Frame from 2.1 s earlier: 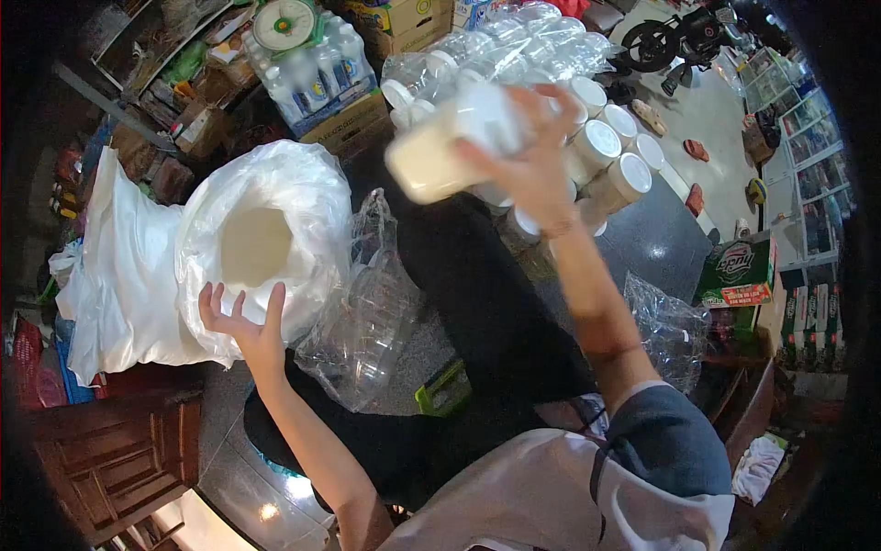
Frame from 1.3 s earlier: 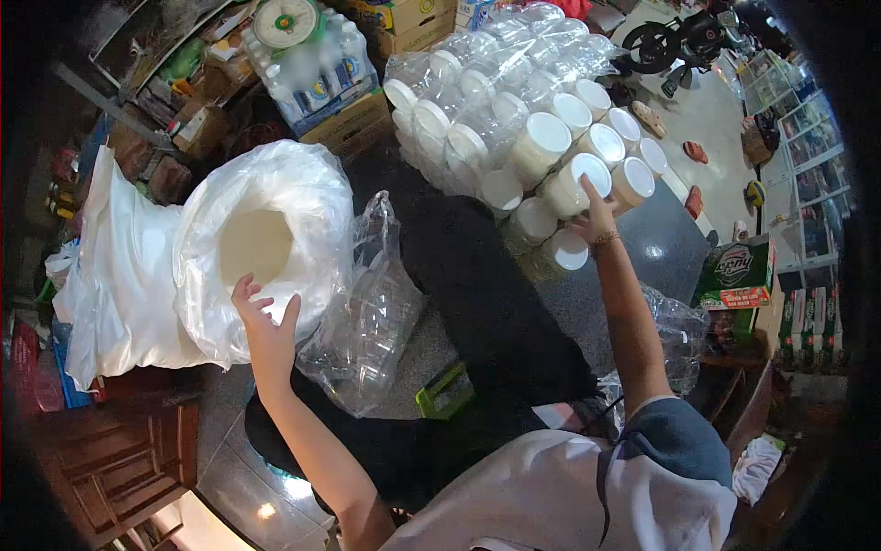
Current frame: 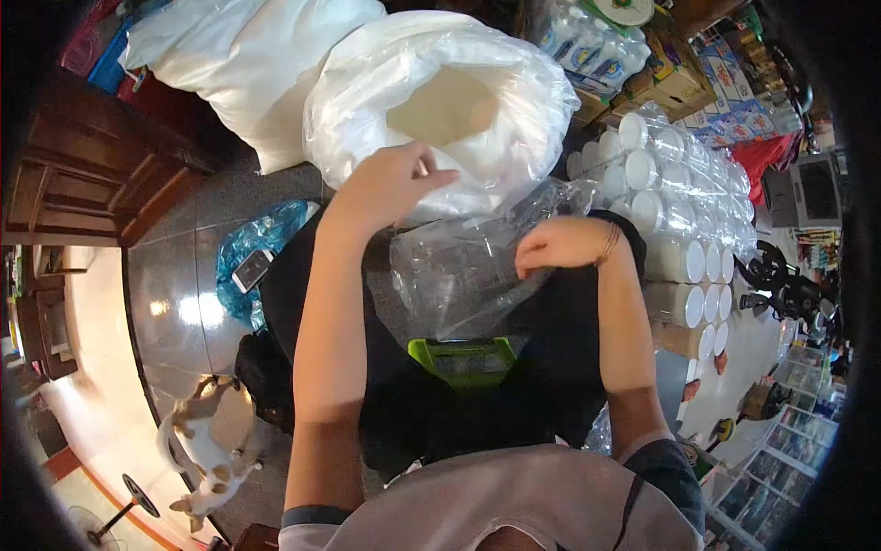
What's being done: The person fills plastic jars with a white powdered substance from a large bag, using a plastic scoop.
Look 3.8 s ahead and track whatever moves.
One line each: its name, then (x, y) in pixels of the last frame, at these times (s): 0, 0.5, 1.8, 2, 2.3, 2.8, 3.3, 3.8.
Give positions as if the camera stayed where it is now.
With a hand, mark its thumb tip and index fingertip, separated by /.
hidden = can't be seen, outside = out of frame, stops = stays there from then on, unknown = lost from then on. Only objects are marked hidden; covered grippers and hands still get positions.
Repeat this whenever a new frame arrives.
clear plastic jar: hidden hidden (535, 158) (520, 178) (439, 118) (332, 66) (320, 59) (303, 80)
white jar lid: hidden hidden (591, 137) (695, 142) (686, 167) (679, 178) (682, 188) (682, 188)
left hand: (450, 178)/(428, 176) (458, 247)/(476, 226) (541, 203)/(486, 131) (460, 154)/(489, 181) (376, 131)/(419, 124) (291, 120)/(325, 103) (334, 64)/(327, 59) (293, 80)/(323, 75)
right hand: (518, 264)/(509, 268) (475, 257)/(473, 227) (594, 133)/(577, 97) (697, 131)/(700, 113) (675, 148)/(705, 170) (681, 155)/(693, 163) (432, 123)/(444, 120) (442, 104)/(439, 115)

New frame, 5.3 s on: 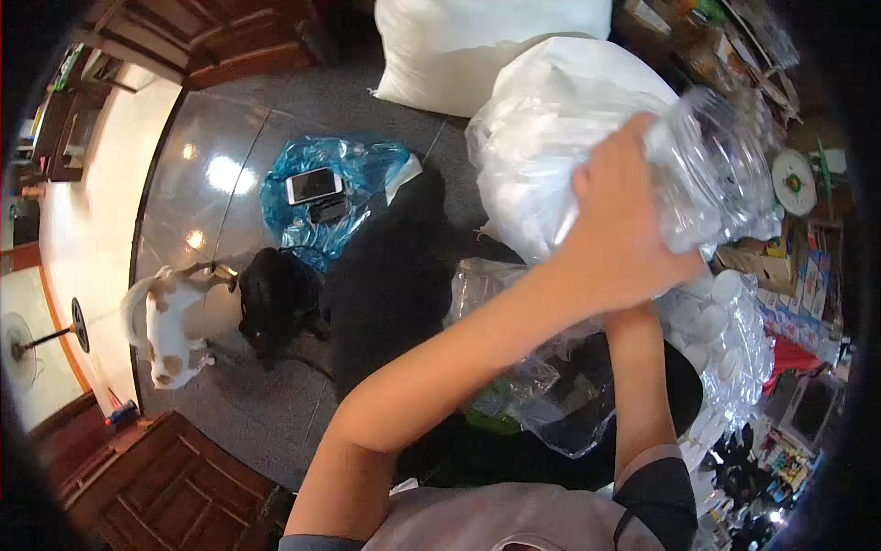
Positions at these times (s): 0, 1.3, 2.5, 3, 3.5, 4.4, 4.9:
clear plastic jar: (695, 172) (616, 233) (652, 212) (661, 210) (663, 220) (693, 217) (699, 202)
translucent plastic scoop: hidden (688, 228) (694, 220) (711, 227) (768, 237) (777, 233) (744, 268)
left hand: (681, 260)/(636, 124) (582, 288)/(596, 170) (613, 258)/(644, 165) (636, 255)/(647, 166) (655, 267)/(649, 180) (671, 260)/(676, 168) (677, 257)/(679, 156)
right hand: (602, 156)/(594, 164) (725, 227)/(728, 246) (722, 205)/(706, 204) (725, 210)/(726, 224) (725, 218)/(729, 231) (787, 234)/(790, 252) (785, 249)/(775, 239)

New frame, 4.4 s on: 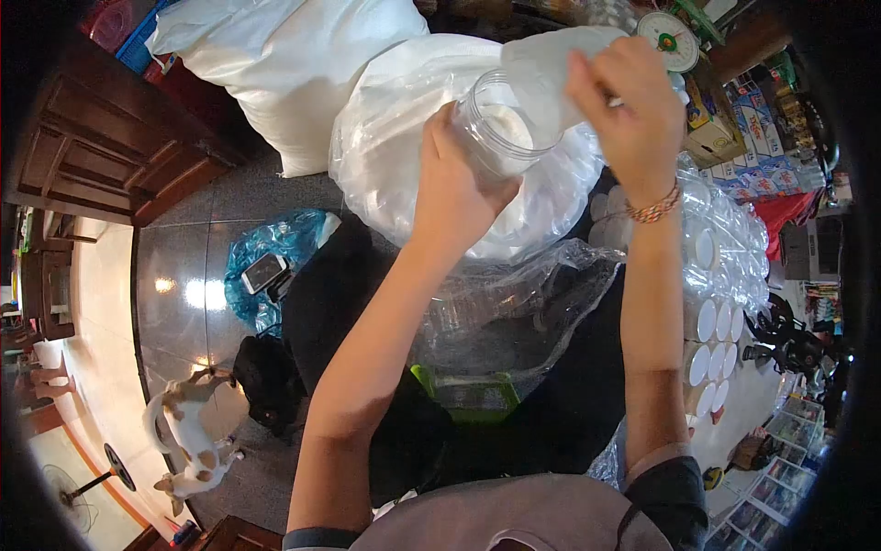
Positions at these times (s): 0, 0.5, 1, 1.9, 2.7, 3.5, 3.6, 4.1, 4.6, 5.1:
clear plastic jar: (502, 131) (480, 115) (402, 86) (389, 83) (389, 79) (457, 144) (471, 162) (497, 168) (503, 169) (510, 152)
translucent plastic scoop: (557, 76) (612, 141) (474, 151) hidden (476, 156) (566, 137) (579, 134) (569, 156) (560, 146) (579, 113)
left hand: (513, 180)/(451, 104) (499, 173)/(428, 96) (436, 133)/(350, 86) (416, 131)/(331, 81) (421, 122)/(336, 76) (455, 195)/(395, 115) (458, 209)/(419, 129) (487, 217)/(456, 140) (496, 215)/(463, 138) (517, 205)/(469, 128)
right hand: (572, 67)/(589, 79) (642, 92)/(629, 93) (478, 147)/(491, 141) (454, 158)/(465, 163) (509, 137)/(513, 148) (620, 131)/(632, 151) (632, 129)/(641, 150) (618, 131)/(614, 147) (582, 130)/(586, 140) (564, 155)/(586, 145)

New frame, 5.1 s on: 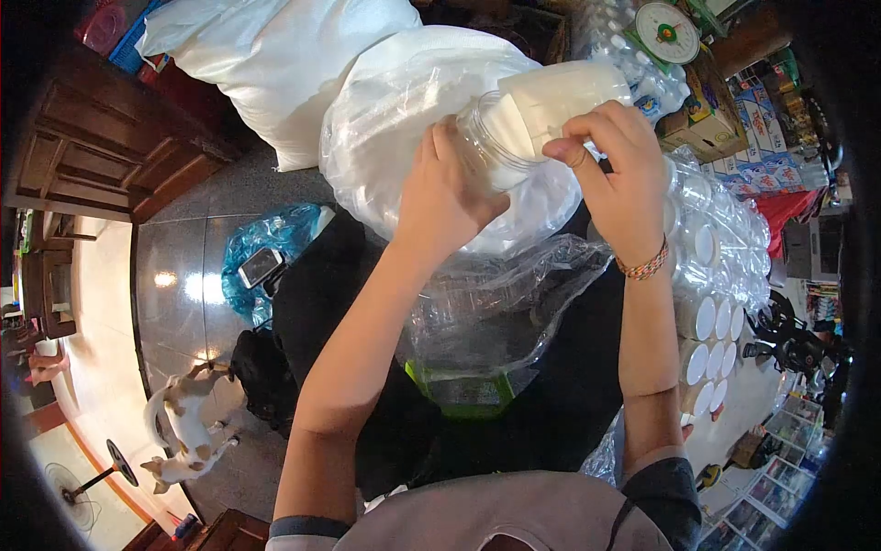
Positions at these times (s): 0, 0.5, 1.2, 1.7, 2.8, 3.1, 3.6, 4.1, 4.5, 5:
clear plastic jar: (496, 145) (492, 139) (471, 106) (419, 100) (385, 84) (377, 81) (390, 92) (334, 72) (319, 74) (356, 88)
translucent plastic scoop: (564, 103) (554, 77) (592, 88) (493, 141) (468, 140) hidden hidden hidden (452, 152) (530, 120)
left hand: (504, 200)/(453, 121) (502, 187)/(445, 109) (499, 155)/(400, 77) (465, 143)/(358, 84) (445, 139)/(315, 73) (417, 130)/(305, 72) (422, 140)/(318, 70) (387, 110)/(286, 76) (370, 112)/(267, 76) (402, 131)/(305, 89)
right hand: (548, 148)/(572, 137) (555, 175)/(567, 156) (673, 98)/(650, 107) (515, 132)/(519, 138) (494, 162)/(494, 155) (453, 141)/(452, 131) (462, 158)/(454, 137) (436, 166)/(451, 162) (469, 138)/(472, 153) (582, 124)/(584, 145)

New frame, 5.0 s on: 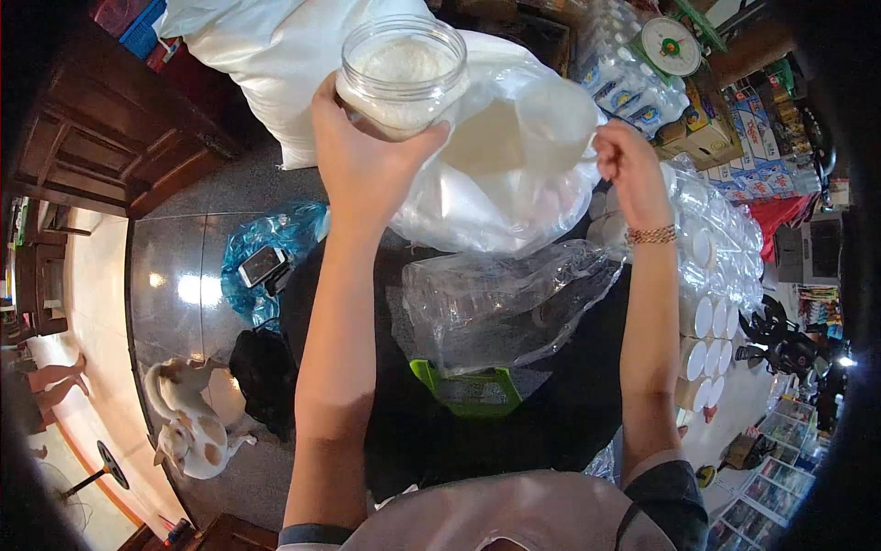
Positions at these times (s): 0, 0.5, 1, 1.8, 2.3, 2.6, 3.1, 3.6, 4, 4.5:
clear plastic jar: (401, 80) (506, 140) (522, 147) (539, 164) (528, 137) (478, 94) outside hidden hidden hidden
translucent plastic scoop: (555, 124) (599, 87) (600, 102) (595, 96) (643, 81) (588, 116) hidden hidden hidden hidden
left hand: (446, 125)/(346, 77) (525, 190)/(455, 116) (538, 193)/(477, 115) (552, 207)/(497, 124) (536, 189)/(470, 102) (509, 147)/(410, 63) unknown
right hand: (602, 130)/(603, 150) (639, 128)/(645, 136) (624, 160)/(639, 160) (610, 164)/(626, 162) (671, 125)/(676, 131) (633, 123)/(627, 140) (547, 152)/(556, 155) (538, 148)/(541, 124) stops

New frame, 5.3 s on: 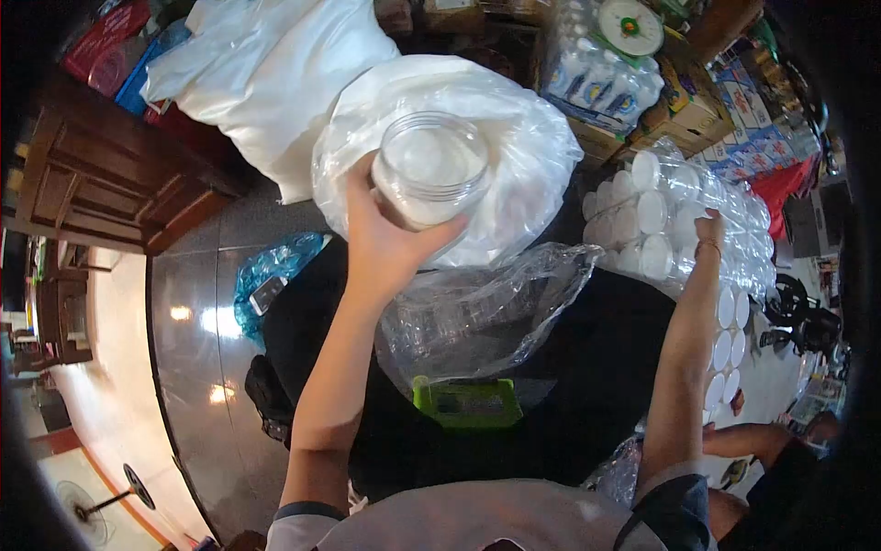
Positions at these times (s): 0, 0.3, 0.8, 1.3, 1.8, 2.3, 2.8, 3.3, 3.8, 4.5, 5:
clear plastic jar: (428, 172) (447, 179) (449, 202) (443, 201) (447, 189) (482, 198) (730, 193) (672, 418) (680, 397) stops
white jar lid: (692, 225) (643, 142) (428, 196) (439, 185) (452, 175) (503, 178) (674, 365) (710, 427) (703, 404) (698, 398) (700, 395)
left hand: (464, 218)/(382, 152) (476, 223)/(401, 159) (474, 247)/(414, 159) (473, 231)/(409, 160) (473, 227)/(426, 147) (516, 242)/(458, 152) (519, 239)/(476, 148) (493, 289)/(492, 245) (476, 310)/(488, 286) (460, 282)/(470, 268) (461, 279)/(464, 269)
right hand: (695, 217)/(705, 209) (683, 120)/(668, 102) (446, 161)/(423, 143) (449, 138)/(440, 132) (441, 185)/(457, 129) (471, 208)/(496, 120) (762, 222)/(775, 199) (691, 411)/(710, 410) (678, 392)/(692, 392) (671, 395)/(691, 400) (687, 421)/(688, 406)

